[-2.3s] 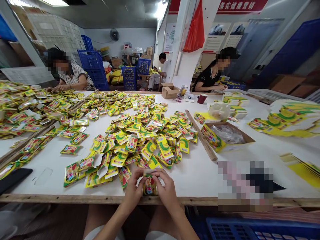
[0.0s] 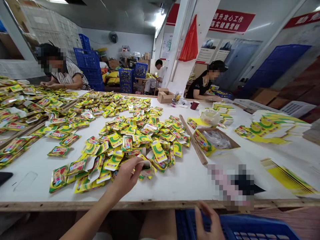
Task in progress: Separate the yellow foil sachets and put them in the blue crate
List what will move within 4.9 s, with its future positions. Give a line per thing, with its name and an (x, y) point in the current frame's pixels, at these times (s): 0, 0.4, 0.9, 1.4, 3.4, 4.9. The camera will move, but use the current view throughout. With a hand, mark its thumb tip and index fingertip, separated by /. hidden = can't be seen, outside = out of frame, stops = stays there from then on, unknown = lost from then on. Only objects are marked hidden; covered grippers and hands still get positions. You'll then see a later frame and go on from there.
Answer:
yellow foil sachet: (145, 168) (147, 191) (147, 188) (145, 189) hidden hidden
yellow foil sachet: (144, 159) (144, 159) (144, 159) (144, 159) (144, 159) (146, 190)
left hand: (142, 166)/(146, 166) (142, 187)/(143, 176) (144, 181)/(147, 176) (144, 179)/(147, 177) (145, 189)/(148, 187) (144, 181)/(147, 173)
right hand: (187, 206)/(191, 197) (152, 187)/(152, 182) (154, 181)/(152, 176) (150, 178)/(148, 178) (181, 196)/(180, 190) (154, 177)/(152, 173)

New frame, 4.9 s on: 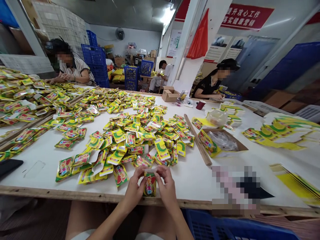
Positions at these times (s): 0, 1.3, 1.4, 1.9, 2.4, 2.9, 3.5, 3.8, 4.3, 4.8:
yellow foil sachet: (144, 161) (144, 163) (149, 172) (145, 184) (146, 183) (145, 184) (145, 186) hidden hidden hidden
yellow foil sachet: hidden hidden hidden (129, 162) (129, 162) (129, 162) (129, 162) (130, 162) (147, 185) (149, 187)
left hand: (146, 176)/(150, 168) (142, 167)/(140, 157) (144, 168)/(144, 160) (142, 178)/(141, 169) (142, 177)/(146, 171) (142, 175)/(144, 173) (141, 181)/(144, 175) (124, 167)/(132, 156) (143, 176)/(143, 165) (149, 180)/(153, 179)
right hand: (156, 173)/(154, 169) (195, 199)/(192, 196) (180, 192)/(178, 188) (153, 180)/(153, 175) (153, 174)/(150, 173) (149, 173)/(147, 174) (155, 182)/(151, 181) unknown

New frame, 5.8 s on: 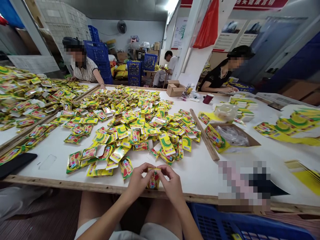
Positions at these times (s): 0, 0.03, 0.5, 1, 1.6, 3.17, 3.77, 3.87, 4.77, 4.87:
yellow foil sachet: (126, 168) (126, 168) (126, 168) (133, 171) (149, 178) hidden hidden hidden hidden hidden
yellow foil sachet: (118, 154) (118, 154) (118, 154) (118, 154) (118, 154) (117, 152) (149, 175) (148, 177) (145, 177) (145, 176)
left hand: (154, 169)/(156, 169) (154, 169)/(156, 168) (150, 179)/(156, 173) (130, 174)/(140, 167) (147, 174)/(149, 172) (121, 156)/(124, 149) (145, 168)/(145, 160) (145, 170)/(145, 163) (145, 166)/(146, 166) (145, 165)/(146, 165)
right hand: (157, 169)/(156, 169) (157, 169)/(156, 170) (158, 177)/(155, 176) (197, 203)/(195, 197) (154, 173)/(151, 171) unknown

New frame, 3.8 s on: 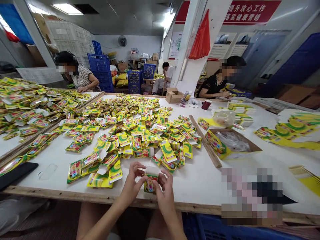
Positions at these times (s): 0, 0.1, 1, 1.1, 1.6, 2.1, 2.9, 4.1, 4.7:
yellow foil sachet: (151, 183) (151, 185) (147, 186) (147, 185) (194, 206) hidden hidden hidden hidden
yellow foil sachet: (167, 151) (167, 151) (167, 151) (167, 151) (167, 151) (168, 148) (147, 186) (204, 209) hidden
yellow foil sachet: hidden hidden hidden (169, 163) (169, 163) (169, 163) (169, 163) (169, 163) (160, 164)
left hand: (147, 176)/(147, 168) (147, 178)/(147, 170) (147, 174)/(148, 174) (147, 173)/(148, 173) (143, 176)/(144, 170) (144, 178)/(146, 176) (144, 177)/(145, 173) stops
right hand: (154, 180)/(158, 170) (155, 180)/(157, 172) (151, 174)/(150, 175) (151, 173)/(150, 175) (190, 187)/(188, 188) (175, 156)/(170, 152) (154, 175)/(151, 174) (198, 191)/(197, 190) (158, 169)/(163, 159)

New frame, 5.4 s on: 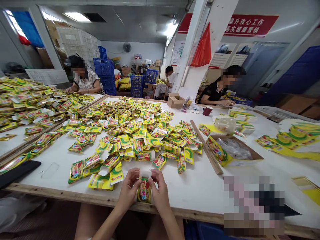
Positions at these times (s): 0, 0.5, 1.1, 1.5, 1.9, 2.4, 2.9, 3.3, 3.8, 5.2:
yellow foil sachet: (159, 162) (159, 162) (159, 162) (159, 162) (159, 162) (158, 165) (145, 184) (145, 190) (145, 191) hidden
left hand: (142, 178)/(142, 172) (143, 175)/(144, 174) (144, 175)/(145, 177) (143, 181)/(145, 180) (144, 181)/(146, 180) (144, 185)/(147, 178) (142, 182)/(138, 169) (144, 182)/(146, 181) (144, 179)/(146, 179) (113, 174)/(117, 172)
right hand: (150, 176)/(148, 172) (148, 175)/(147, 177) (148, 175)/(147, 178) (146, 180)/(145, 179) (201, 200)/(199, 194) (147, 181)/(153, 169) (154, 184)/(155, 176) (151, 181)/(149, 179) (149, 180)/(148, 180) unknown

